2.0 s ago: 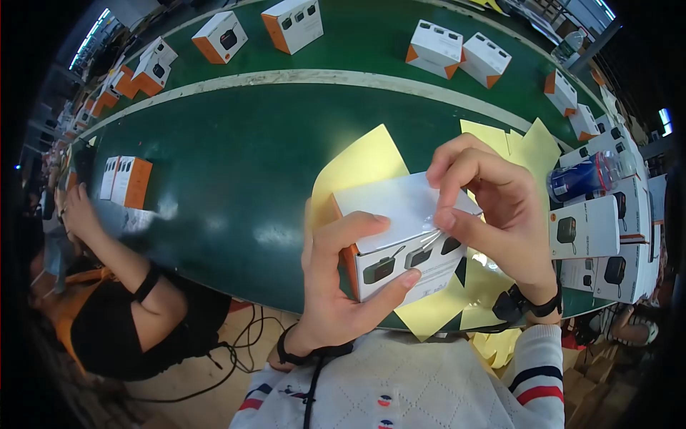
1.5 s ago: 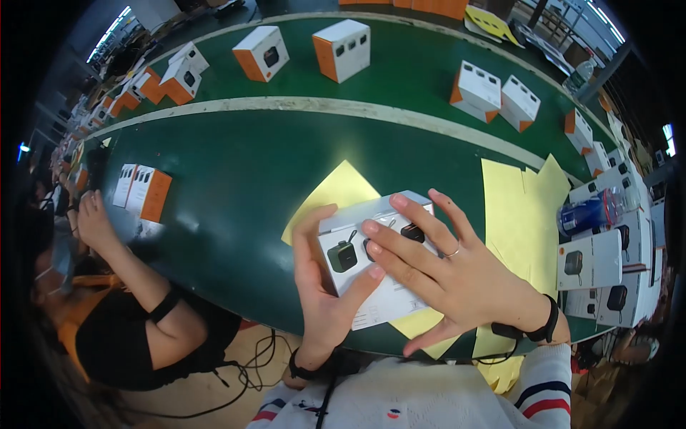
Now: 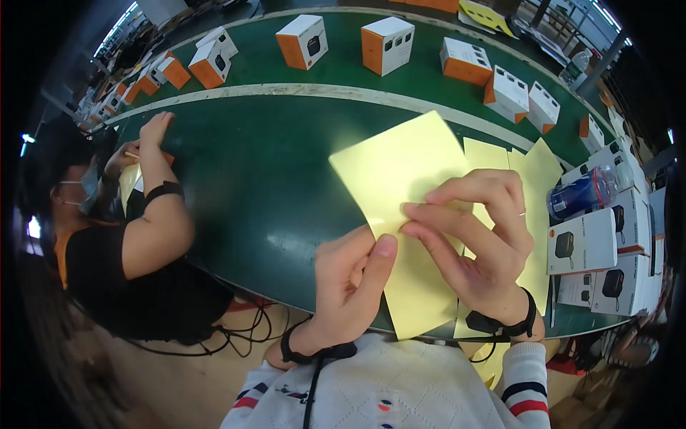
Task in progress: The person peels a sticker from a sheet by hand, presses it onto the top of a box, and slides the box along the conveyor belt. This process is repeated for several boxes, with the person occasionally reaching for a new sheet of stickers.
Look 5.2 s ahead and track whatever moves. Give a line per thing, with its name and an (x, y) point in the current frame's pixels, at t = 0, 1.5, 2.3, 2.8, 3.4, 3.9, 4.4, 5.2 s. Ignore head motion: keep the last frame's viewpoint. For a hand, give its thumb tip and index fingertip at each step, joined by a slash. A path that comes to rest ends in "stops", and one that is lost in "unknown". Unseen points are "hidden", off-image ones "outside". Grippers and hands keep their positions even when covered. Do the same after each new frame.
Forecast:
yellow sticker sheet: (413, 214) (331, 174) (282, 193) (337, 250) (288, 253) (272, 232) (218, 165) (189, 191)
white and orange box: (387, 45) (387, 45) (411, 57) (368, 242) (310, 232) (304, 219) (239, 201) (331, 33)
left hand: (394, 242)/(404, 227) (294, 192)/(321, 218) (260, 181)/(265, 155) (372, 280)/(349, 214) (315, 267)/(270, 221) (293, 252)/(257, 206) (218, 201)/(209, 165) (181, 189)/(186, 171)
right hand: (415, 231)/(418, 212) (344, 192)/(339, 188) (436, 63)/(395, 5) (380, 288)/(344, 137) (332, 272)/(324, 256) (303, 207)/(297, 193) (270, 228)/(194, 185) (195, 187)/(181, 176)

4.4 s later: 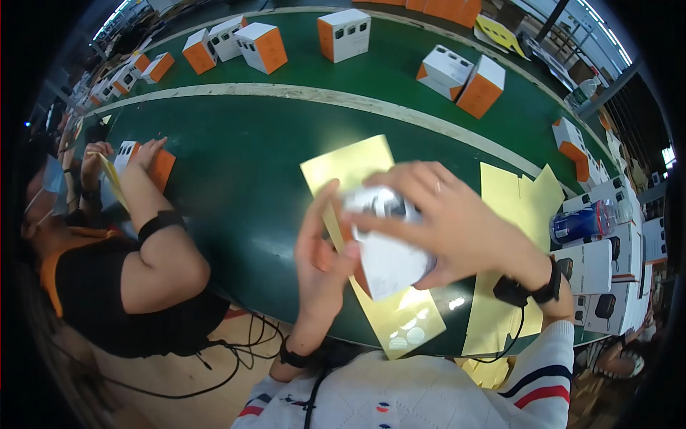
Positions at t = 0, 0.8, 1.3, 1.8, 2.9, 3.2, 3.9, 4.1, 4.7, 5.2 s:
yellow sticker sheet: (359, 193) (333, 226) (406, 257) (461, 268) (384, 235) (348, 241) (410, 304) (358, 254) (232, 192) (203, 174)
white and orange box: (386, 241) (523, 96) stops
white and orange box: (344, 34) (344, 34) (344, 34) (344, 34) (435, 55) (423, 46) (448, 415) (405, 382) (229, 336) (183, 262)
left hand: (365, 241)/(332, 187) (324, 221)/(317, 194) (412, 271)/(403, 229) (454, 278)/(448, 243) (362, 215)/(364, 193) (318, 211)/(265, 171) (405, 404)/(457, 342) (346, 390)/(347, 330) (261, 323)/(226, 247) (229, 283)/(200, 220)
right hand: (419, 272)/(349, 219) (386, 229)/(378, 213) (443, 251)/(449, 235) (483, 266)/(494, 262) (457, 60)/(407, 19) (453, 56)/outside (457, 418)/(498, 335) outside/(606, 314) (380, 373)/(363, 372) (254, 286)/(254, 275)

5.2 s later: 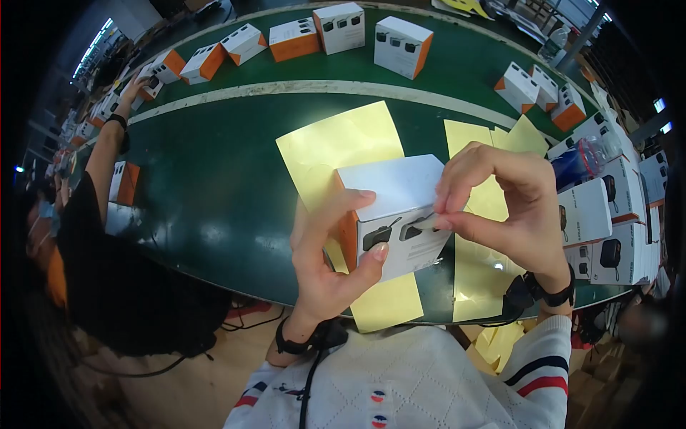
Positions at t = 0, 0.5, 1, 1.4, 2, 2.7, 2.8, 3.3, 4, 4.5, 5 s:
yellow sticker sheet: (345, 156) (336, 159) (302, 167) (259, 204) (244, 214) (283, 232) (282, 232) (287, 227) (241, 214) (242, 218) (189, 277)
white and orange box: (393, 217) (377, 206) (368, 202) (445, 87) (501, 48) stops
white and orange box: (339, 28) (339, 28) (339, 28) (339, 28) (339, 28) (339, 28) (339, 28) (339, 28) (419, 22) (305, 297) (238, 329)
left hand: (378, 245)/(353, 194) (365, 241)/(347, 200) (309, 222)/(283, 174) (227, 201)/(195, 171) (230, 207)/(235, 188) (266, 244)/(290, 214) (265, 241)/(285, 212) (249, 206)/(264, 181) (211, 205)/(211, 172) (297, 340)/(242, 199) (231, 364)/(172, 295)
right hand: (444, 221)/(453, 210) (409, 199)/(420, 174) (356, 273)/(307, 206) (441, 111)/(458, 68) (286, 176)/(267, 143) (373, 243)/(344, 222) (365, 244)/(339, 224) (366, 96)/(368, 80) (435, 35)/outside (330, 330)/(224, 237) outside/(199, 375)

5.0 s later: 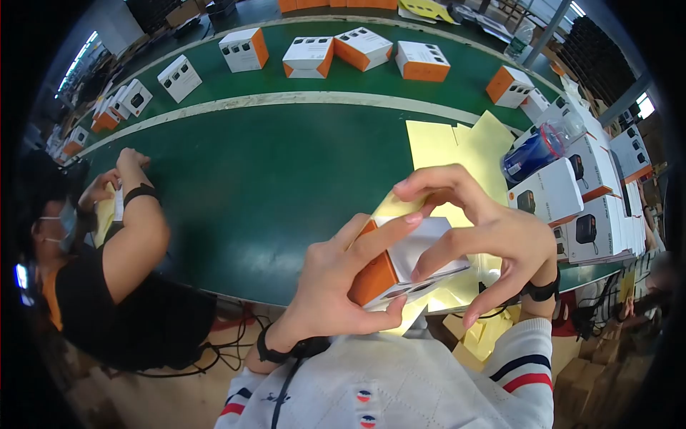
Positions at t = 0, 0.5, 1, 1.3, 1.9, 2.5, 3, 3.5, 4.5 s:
yellow sticker sheet: (394, 214) (351, 197) (264, 175) (261, 175) (274, 172) (283, 171) (233, 159) (173, 206) (160, 163)
white and orange box: (407, 263) (369, 256) (302, 220) (295, 218) (291, 219) (299, 214) (259, 209) (293, 60) (202, 35)
left hand: (398, 299)/(411, 216) (365, 288)/(357, 225) (315, 276)/(281, 225) (309, 272)/(272, 222) (310, 274)/(280, 214) (310, 262)/(284, 207) (245, 207)/(229, 168) (160, 200)/(133, 188) (156, 208)/(175, 197)
right hand: (464, 327)/(428, 279) (406, 220)/(405, 201) (357, 259)/(341, 256) (350, 261)/(332, 259) (353, 230)/(351, 221) (345, 207)/(339, 188) (307, 254)/(231, 173) (277, 72)/(276, 48) (159, 197)/(140, 175)

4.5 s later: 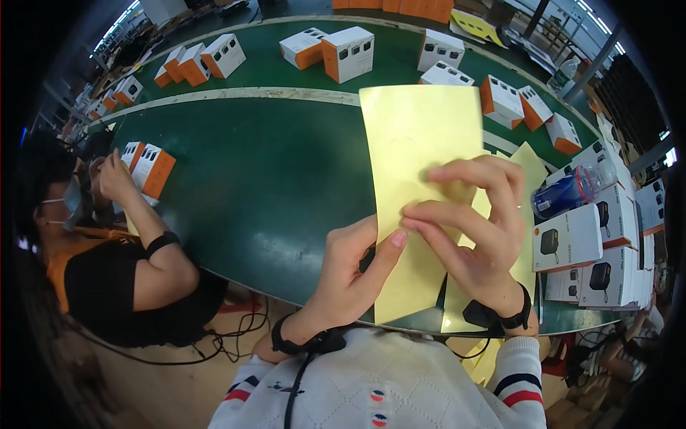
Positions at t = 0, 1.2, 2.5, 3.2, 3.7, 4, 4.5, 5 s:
yellow sticker sheet: (416, 193) (359, 191) (328, 168) (333, 160) (335, 175) (314, 174) (415, 165) (364, 127)
white and orange box: (347, 54) (347, 54) (347, 54) (347, 54) (467, 75) (459, 74) (427, 230) (375, 205)
left hand: (401, 233)/(409, 222) (344, 201)/(339, 230) (307, 164)/(304, 212) (300, 155)/(298, 199) (297, 168)/(263, 132) (280, 180)/(283, 143) (424, 271)/(411, 185) (391, 249)/(345, 173)
right hand: (418, 226)/(420, 208) (375, 222)/(365, 205) (347, 189)/(338, 172) (355, 156)/(354, 142) (489, 89)/(454, 35) (477, 95)/(457, 16) (601, 290)/(521, 44) (449, 226)/(456, 210)

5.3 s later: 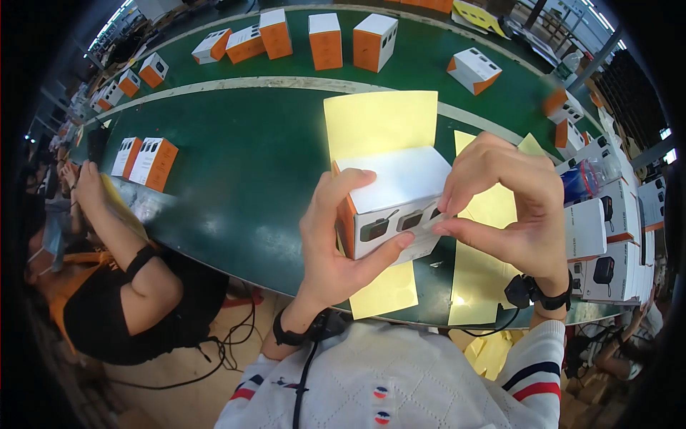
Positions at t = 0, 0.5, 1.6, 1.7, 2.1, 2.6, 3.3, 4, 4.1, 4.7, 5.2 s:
yellow sticker sheet: (382, 139) (392, 147) (395, 189) (375, 229) (305, 191) (353, 188) (372, 188) (337, 194) (337, 195) (310, 186) (280, 164)
white and orange box: (393, 206) (422, 205) (425, 249) (432, 201) (473, 78) (500, 93) stops
white and orange box: (274, 33) (274, 33) (274, 33) (274, 33) (274, 33) (274, 33) (274, 33) (274, 33) (274, 33) (400, 38) (392, 72)
left hand: (406, 235)/(370, 177) (402, 244)/(362, 183) (375, 208)/(359, 164) (347, 185)/(339, 158) (280, 176)/(270, 156) (340, 189)/(344, 163) (358, 200)/(361, 180) (319, 178)/(317, 145) (318, 181)/(317, 144) (282, 177)/(298, 168) (294, 184)/(268, 142)
right hand: (444, 225)/(459, 211) (430, 227)/(448, 194) (409, 273)/(389, 221) (424, 241)/(406, 153) (472, 83)/(482, 65) (379, 193)/(370, 177) (410, 226)/(395, 206) (373, 206)/(361, 201) (376, 205)/(362, 204) (402, 37)/(406, 6) (413, 88)/(435, 8)

